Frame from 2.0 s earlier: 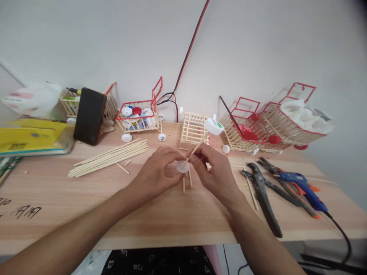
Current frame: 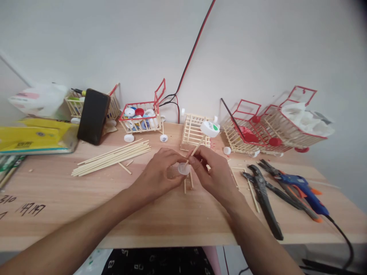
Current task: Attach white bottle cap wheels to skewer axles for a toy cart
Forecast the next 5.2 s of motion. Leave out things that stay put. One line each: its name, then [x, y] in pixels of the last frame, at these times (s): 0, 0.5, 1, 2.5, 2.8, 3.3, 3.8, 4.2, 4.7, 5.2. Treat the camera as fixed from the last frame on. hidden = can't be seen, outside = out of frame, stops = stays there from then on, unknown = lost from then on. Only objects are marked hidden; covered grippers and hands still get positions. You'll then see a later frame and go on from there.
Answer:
skewer axle with white and green cap wheel: [198, 146] [193, 147] [190, 147] stops

